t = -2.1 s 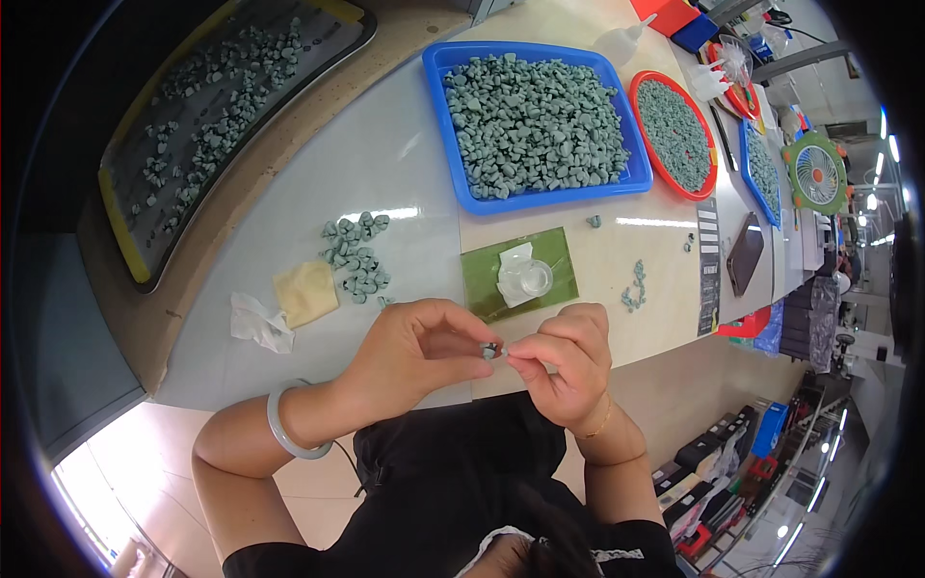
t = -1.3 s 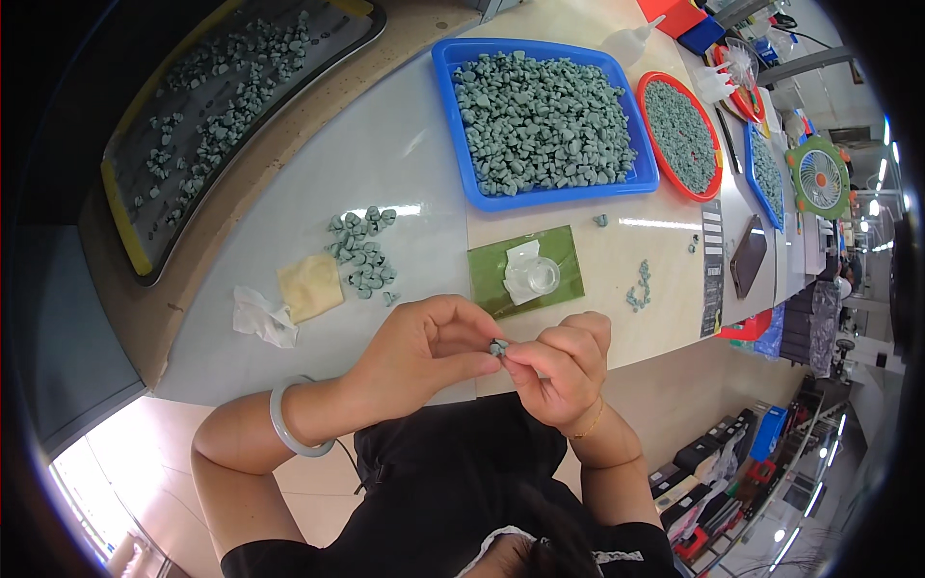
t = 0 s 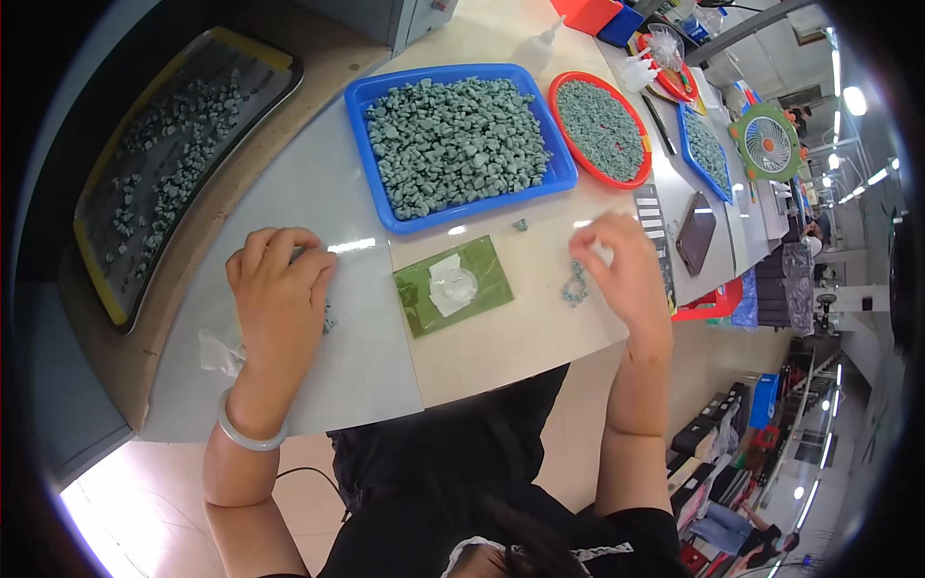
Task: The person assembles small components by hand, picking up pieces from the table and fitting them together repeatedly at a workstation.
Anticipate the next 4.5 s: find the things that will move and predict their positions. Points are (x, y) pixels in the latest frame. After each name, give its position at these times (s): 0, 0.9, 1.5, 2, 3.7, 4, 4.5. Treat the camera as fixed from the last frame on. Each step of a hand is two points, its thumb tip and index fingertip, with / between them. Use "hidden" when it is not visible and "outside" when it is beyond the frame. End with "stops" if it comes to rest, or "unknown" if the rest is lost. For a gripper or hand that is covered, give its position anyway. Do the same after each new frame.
gray-green plastic component: hidden (424, 364) (412, 352) (402, 343) (412, 318) hidden hidden
left hand: (324, 270)/(325, 259) (411, 370)/(416, 359) (408, 371)/(414, 366) (402, 356)/(401, 332) (406, 335)/(405, 309) (341, 184)/(338, 167) (328, 254)/(327, 246)
right hand: (581, 245)/(584, 237) (444, 367)/(447, 356) (423, 367)/(426, 359) (475, 293)/(475, 284) (449, 370)/(457, 362) (532, 351)/(544, 344) (605, 265)/(608, 261)

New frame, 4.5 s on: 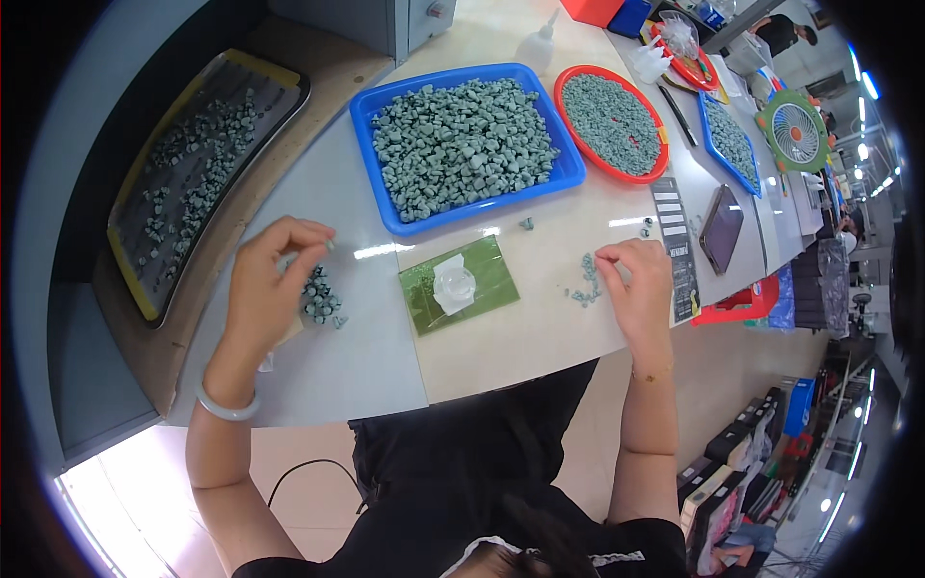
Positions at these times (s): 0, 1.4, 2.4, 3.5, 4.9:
left hand: (319, 257)/(318, 250) (410, 361)/(415, 355) (394, 337)/(397, 312) (398, 350)/(402, 329) (320, 288)/(325, 278)
right hand: (604, 262)/(608, 258) (428, 359)/(421, 351) (462, 289)/(456, 283) (424, 338)/(409, 335) (582, 256)/(586, 248)

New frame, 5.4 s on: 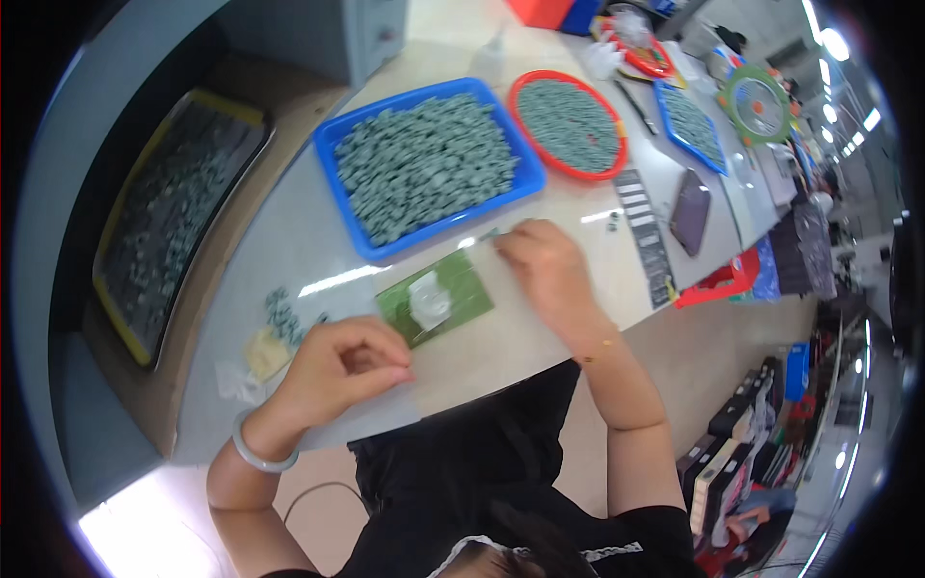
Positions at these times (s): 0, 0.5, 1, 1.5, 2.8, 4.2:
left hand: (399, 374)/(393, 365) (419, 399)/(413, 391) (403, 395)/(400, 387) (430, 404)/(414, 399) (367, 366)/(370, 342) (286, 245)/(283, 233)
right hand: (511, 254)/(506, 245) (493, 323)/(499, 320) (445, 413)/(455, 405) (457, 417)/(470, 415) (440, 311)/(424, 302) (458, 356)/(465, 346)

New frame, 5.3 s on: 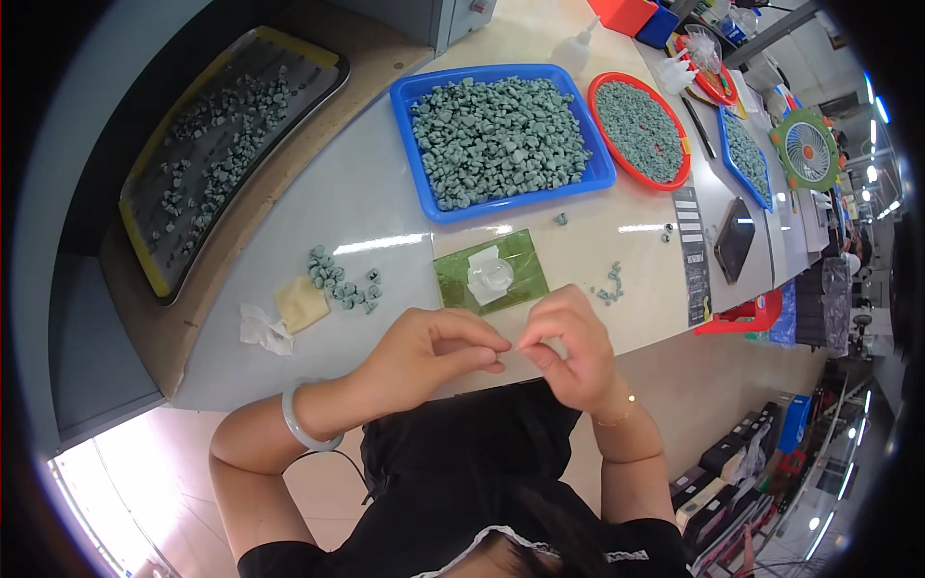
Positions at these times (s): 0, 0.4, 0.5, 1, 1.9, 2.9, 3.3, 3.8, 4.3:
gray-green plastic component: (499, 357) (479, 339) (474, 334) (449, 311) (459, 309) hidden hidden hidden hidden
left hand: (491, 357)/(502, 352) (475, 356)/(477, 355) (473, 356)/(475, 353) (450, 318)/(461, 299) (452, 321)/(459, 296) (389, 167)/(388, 145) (313, 255)/(309, 249) (359, 273)/(368, 254) (483, 347)/(487, 345)
right hand: (522, 341)/(528, 334) (489, 357)/(491, 346) (485, 356)/(488, 344) (520, 280)/(520, 274) (479, 316)/(481, 305) (513, 332)/(528, 315) (615, 279)/(621, 273) (605, 293)/(606, 287) (498, 346)/(500, 341)

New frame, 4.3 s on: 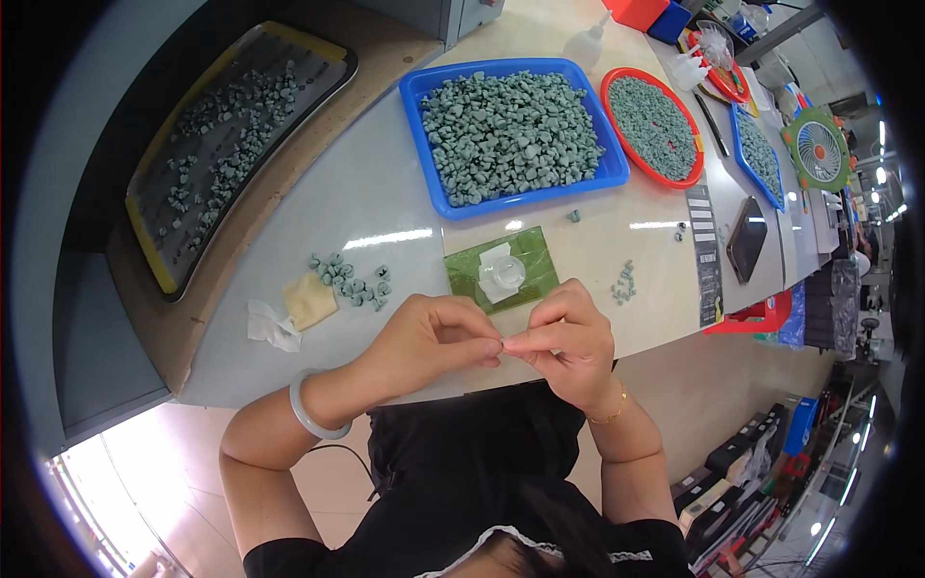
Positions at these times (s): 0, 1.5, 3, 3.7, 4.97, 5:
gray-green plastic component: hidden (468, 315) (479, 333) hidden hidden hidden
left hand: (493, 349)/(498, 347) (466, 330)/(467, 304) (473, 350)/(475, 326) (407, 253)/(398, 229) (530, 382)/(518, 375) (527, 384)/(513, 377)
right hand: (509, 347)/(511, 342) (512, 304)/(514, 293) (497, 336)/(487, 335) (528, 323)/(542, 313) (555, 392)/(573, 392) (549, 396)/(568, 396)

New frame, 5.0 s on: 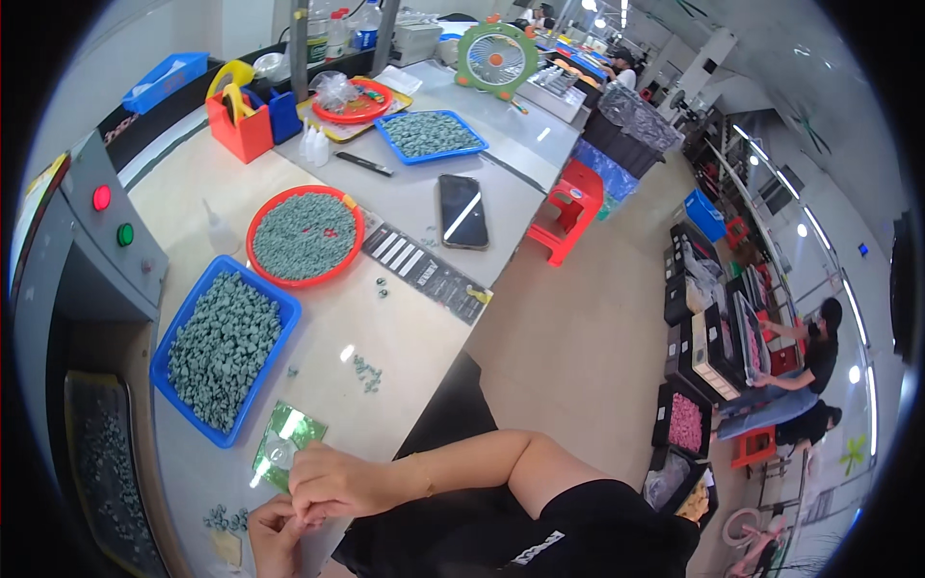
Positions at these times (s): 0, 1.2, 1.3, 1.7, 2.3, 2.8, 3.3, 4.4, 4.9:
dark smartphone: (462, 211) (462, 211) (462, 211) (462, 211) (462, 211) (462, 211) (456, 208) (458, 207) (416, 238)
left hand: (302, 515)/(305, 513) (259, 503)/(252, 489) (257, 503)/(249, 490) (254, 505)/(250, 488) (260, 508)/(253, 491) (272, 511)/(266, 498) (251, 502)/(237, 488) (186, 467)/(179, 454) (234, 522)/(229, 517)
right hand: (311, 516)/(315, 511) (272, 451)/(260, 450) (271, 450)/(260, 450) (271, 450)/(257, 451) (267, 496)/(253, 495) (278, 494)/(263, 501) (436, 211)/(481, 186) (447, 221)/(459, 176) (343, 357)/(338, 352)

